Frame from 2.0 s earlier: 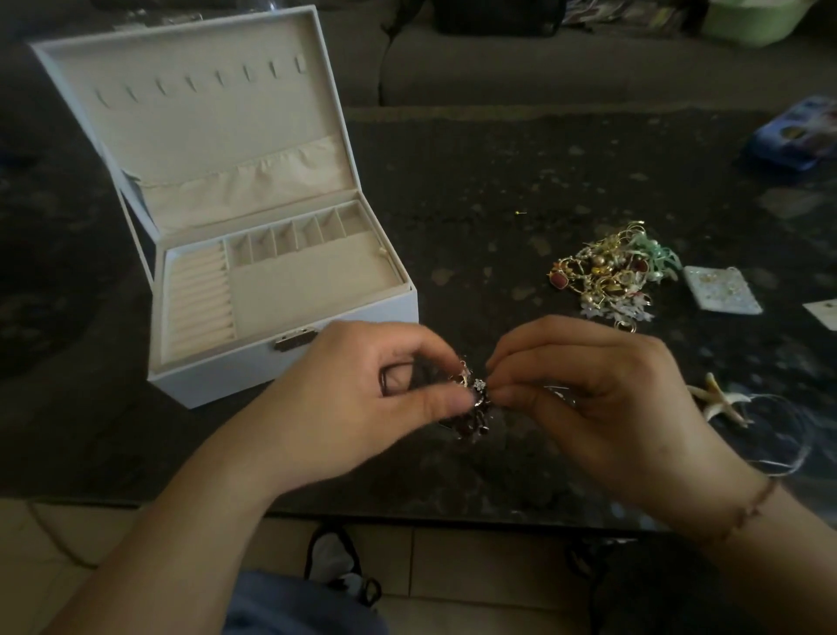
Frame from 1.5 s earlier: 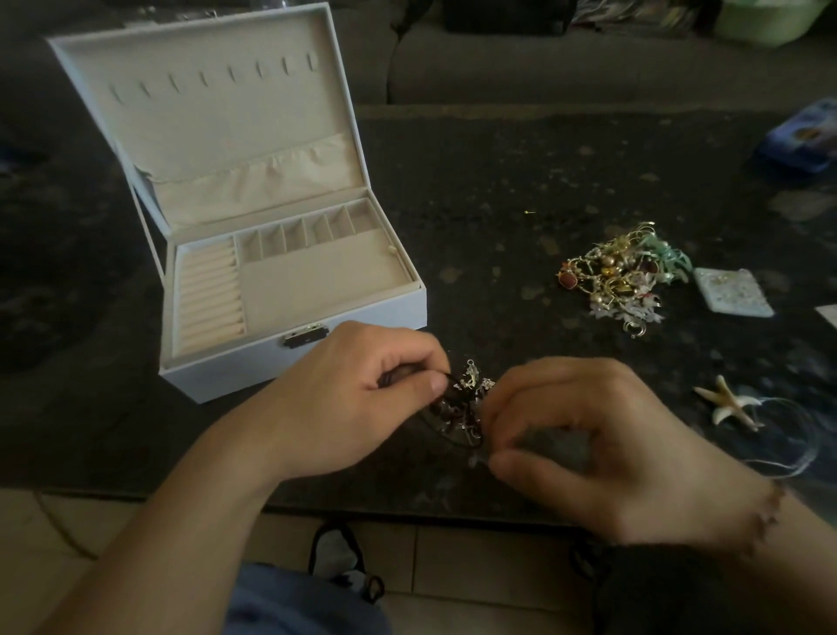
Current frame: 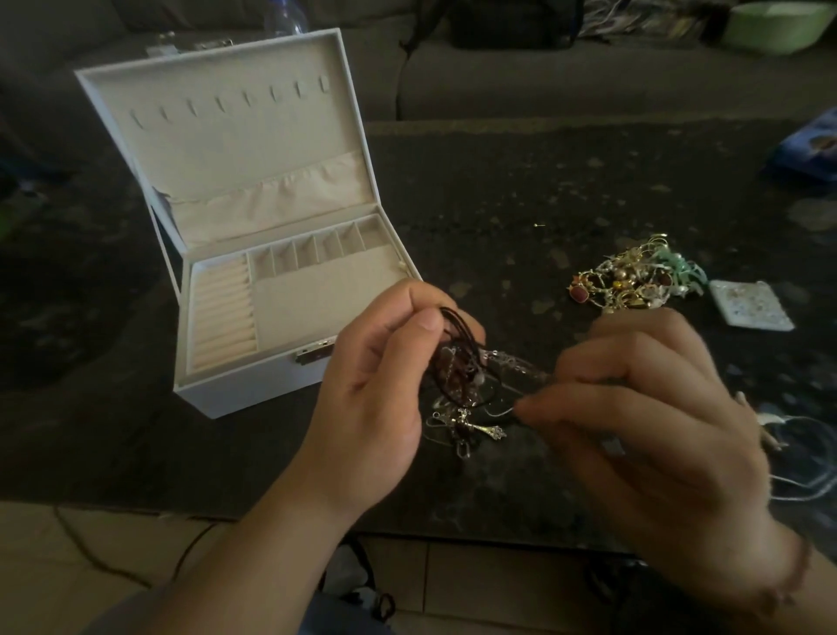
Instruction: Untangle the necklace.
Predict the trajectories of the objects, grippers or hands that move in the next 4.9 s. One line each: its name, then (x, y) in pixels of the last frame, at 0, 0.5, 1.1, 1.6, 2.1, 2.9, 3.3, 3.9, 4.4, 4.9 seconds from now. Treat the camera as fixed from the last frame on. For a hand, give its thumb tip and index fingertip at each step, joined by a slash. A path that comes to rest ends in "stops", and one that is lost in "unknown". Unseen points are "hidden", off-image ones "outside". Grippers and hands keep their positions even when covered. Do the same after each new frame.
tangled bunch of necklaces: (463, 386) (439, 372) (392, 366) (443, 362) (423, 369) (453, 396) (464, 404) (463, 392) (469, 407) (440, 349)
left hand: (438, 310)/(480, 337) (431, 296)/(436, 333) (378, 287)/(394, 321) (411, 303)/(434, 331) (376, 296)/(427, 338) (422, 318)/(466, 364) (444, 325)/(466, 376) (423, 315)/(431, 368) (472, 333)/(453, 368) (404, 277)/(398, 291)
right hand: (530, 399)/(519, 392) (528, 419)/(511, 418) (539, 378)/(566, 423) (615, 307)/(676, 398) (567, 380)/(620, 453) (505, 400)/(487, 381) (495, 406)/(481, 391) (552, 360)/(542, 367) (507, 391)/(498, 396) (533, 386)/(536, 392)

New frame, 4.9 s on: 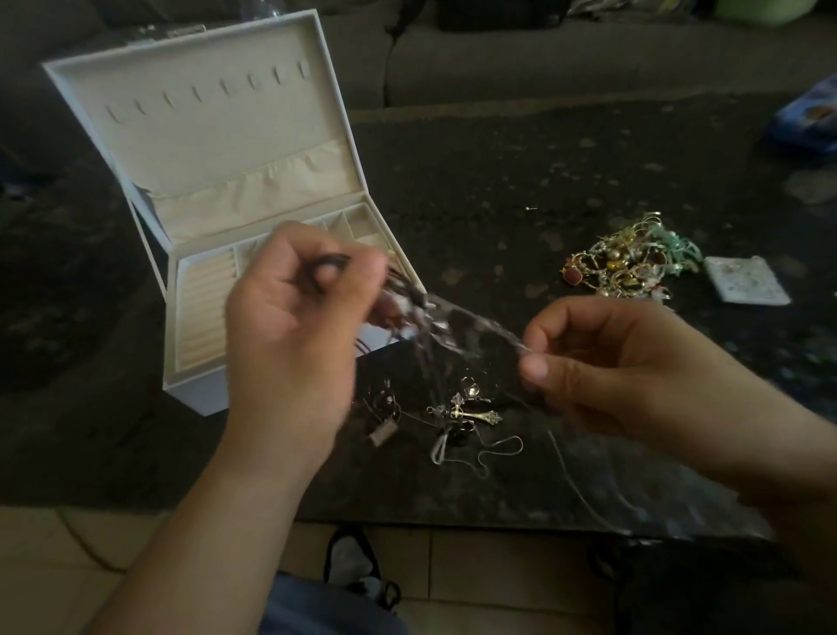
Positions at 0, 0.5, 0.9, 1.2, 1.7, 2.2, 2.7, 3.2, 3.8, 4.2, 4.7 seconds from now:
tangled bunch of necklaces: (425, 334) (328, 302) (303, 307) (283, 346) (291, 360) (404, 395) (402, 408) (402, 416) (485, 389) (492, 392) (476, 388)
left hand: (385, 262)/(378, 276) (255, 218)/(256, 234) (230, 220)/(230, 250) (216, 238)/(206, 283) (268, 271)/(229, 279) (349, 351)/(357, 347) (357, 422)/(322, 415) (368, 427)/(385, 388) (455, 385)/(463, 334) (491, 367)/(494, 355) (473, 364)/(481, 361)
right hand: (522, 368)/(526, 375) (458, 430)/(449, 407) (449, 430)/(447, 419) (506, 449)/(490, 420) (646, 280)/(622, 311) (591, 309)/(579, 292) (524, 370)/(512, 345) (504, 385)/(483, 373) (520, 366)/(492, 348) (508, 379)/(491, 345) (506, 359)/(479, 335)

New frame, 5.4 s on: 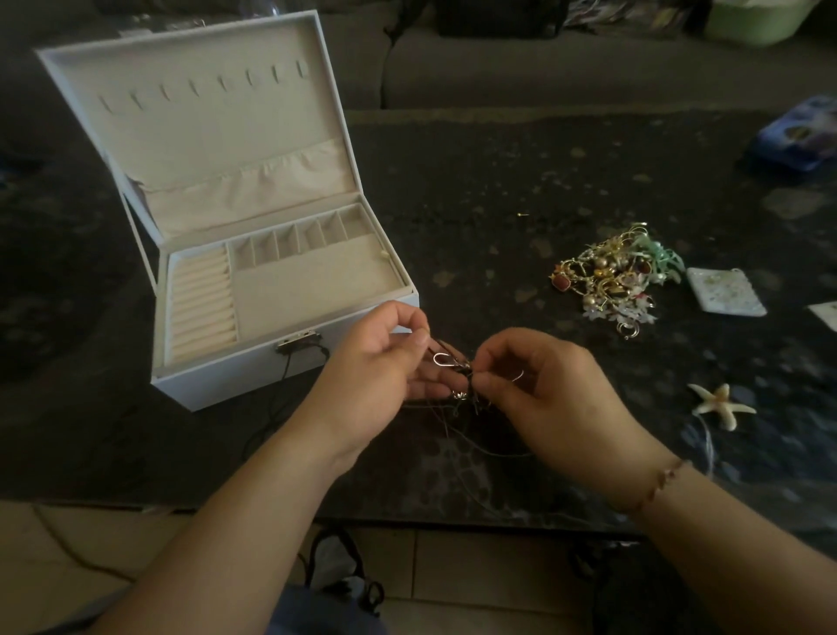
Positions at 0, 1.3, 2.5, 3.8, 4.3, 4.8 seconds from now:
tangled bunch of necklaces: (463, 390) (487, 392) (467, 382) (439, 394) (465, 399) (442, 412)
silver bow pendant necklace: (447, 360) (470, 391) (480, 342) (454, 254) (460, 234) (404, 246)
left hand: (422, 329)/(436, 338) (487, 369)/(510, 366) (434, 346)/(449, 338) (439, 249)/(463, 261) (432, 211)/(456, 227) (336, 187)/(360, 197)
right hand: (471, 379)/(468, 371) (505, 356)/(488, 348) (501, 341)/(486, 325) (475, 340)/(471, 325) (486, 319)/(488, 335) (487, 342)/(487, 358)

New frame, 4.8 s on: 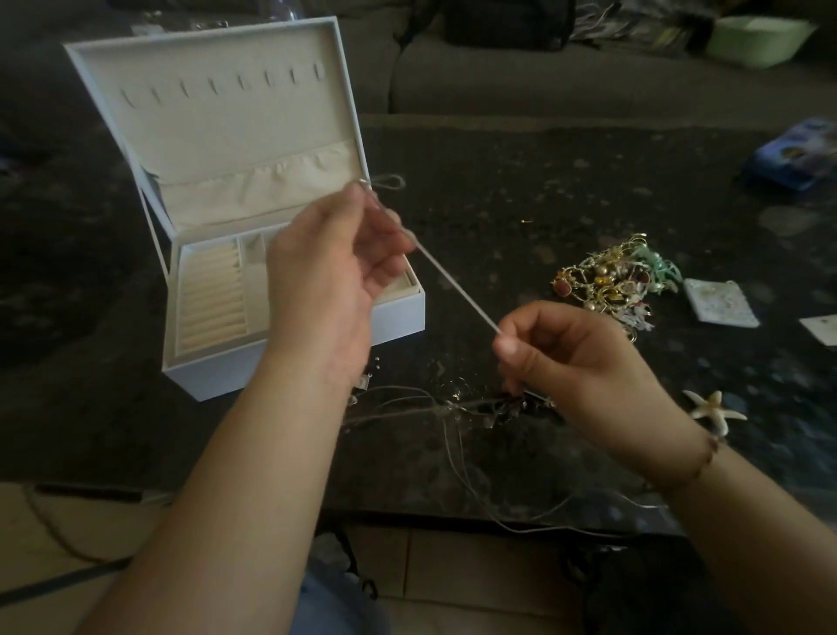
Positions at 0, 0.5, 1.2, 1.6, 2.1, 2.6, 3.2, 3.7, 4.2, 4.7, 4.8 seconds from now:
tangled bunch of necklaces: (451, 406) (415, 404) (470, 400) (470, 400) (487, 388) (488, 390) (488, 390) (496, 389) (504, 370) (503, 367) (495, 363)
silver bow pendant necklace: (418, 246) (334, 231) (397, 254) (471, 221) (562, 202) (548, 228) (469, 234) (514, 193) (485, 295) stops
left hand: (355, 188)/(378, 197) (303, 191)/(328, 198) (373, 190)/(402, 201) (452, 141)/(485, 149) outside/(687, 20) (530, 199)/(556, 206) (451, 214)/(472, 216) (503, 142)/(524, 138) (500, 345)/(507, 350) (493, 361)/(498, 368) (485, 353)/(491, 362)
right hand: (495, 341)/(494, 356) (488, 369)/(475, 365) (597, 266)/(595, 277) (564, 372)/(572, 394) (483, 349)/(468, 350) (488, 369)/(472, 331) (509, 231)/(492, 211) (472, 356)/(476, 338) (510, 310)/(503, 333) (509, 296)/(497, 313) (511, 294)/(499, 312)

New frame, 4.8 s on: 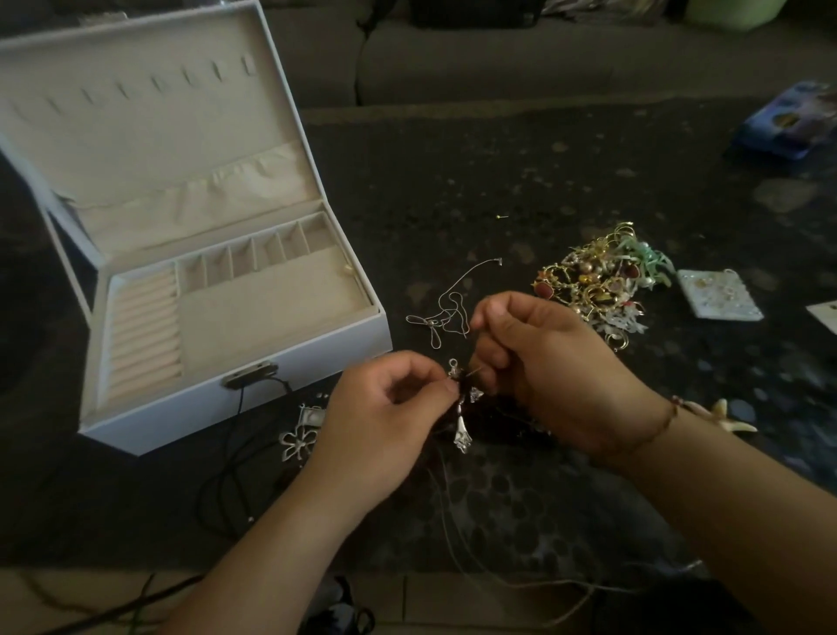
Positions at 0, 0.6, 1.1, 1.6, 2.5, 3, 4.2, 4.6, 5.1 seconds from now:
tangled bunch of necklaces: (458, 403) (439, 400) (444, 394) (419, 383) (419, 383) (419, 383) (419, 383) (415, 419) (367, 443)
silver bow pendant necklace: (447, 314) (449, 314) (449, 313) (474, 309) (496, 160) (492, 209) (435, 268) stops
black cord necklace with pendant: (531, 425) (531, 425) (531, 425) (531, 425) (531, 425) (531, 425) (531, 425) (477, 399) (488, 407)
left hand: (454, 379)/(462, 392) (400, 357)/(430, 373) (443, 387)/(439, 391) (443, 326)/(438, 312) (381, 88)/(394, 86) (448, 306)/(463, 296) (437, 351)/(459, 347) (417, 393)/(430, 369) (359, 397)/(368, 389)
right hand: (482, 308)/(468, 332) (559, 263)/(549, 271) (518, 266)/(515, 318) (628, 269)/(635, 281) (611, 267)/(601, 319) outside (585, 247)/(572, 252) (451, 424)/(446, 364) (479, 374)/(489, 371)

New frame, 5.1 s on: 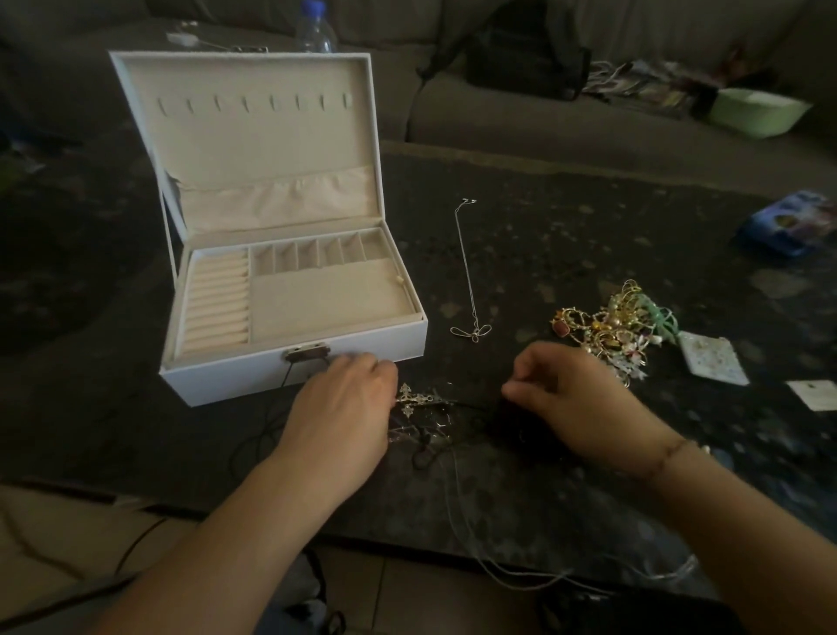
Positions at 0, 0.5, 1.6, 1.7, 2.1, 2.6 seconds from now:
tangled bunch of necklaces: (416, 416) (397, 415) (411, 412) (410, 418) (419, 417) (433, 391)
black cord necklace with pendant: (504, 416) (594, 395) (621, 409) stops
left hand: (392, 389)/(401, 384) (367, 389)/(375, 372) (412, 398)/(420, 389) (415, 396)/(419, 392) (430, 393)/(429, 391) (445, 372)/(446, 378)
right hand: (500, 387)/(510, 385) (578, 333)/(573, 337) (432, 415)/(423, 404) (429, 411)/(419, 397) (433, 402)/(427, 405) (451, 365)/(435, 353)

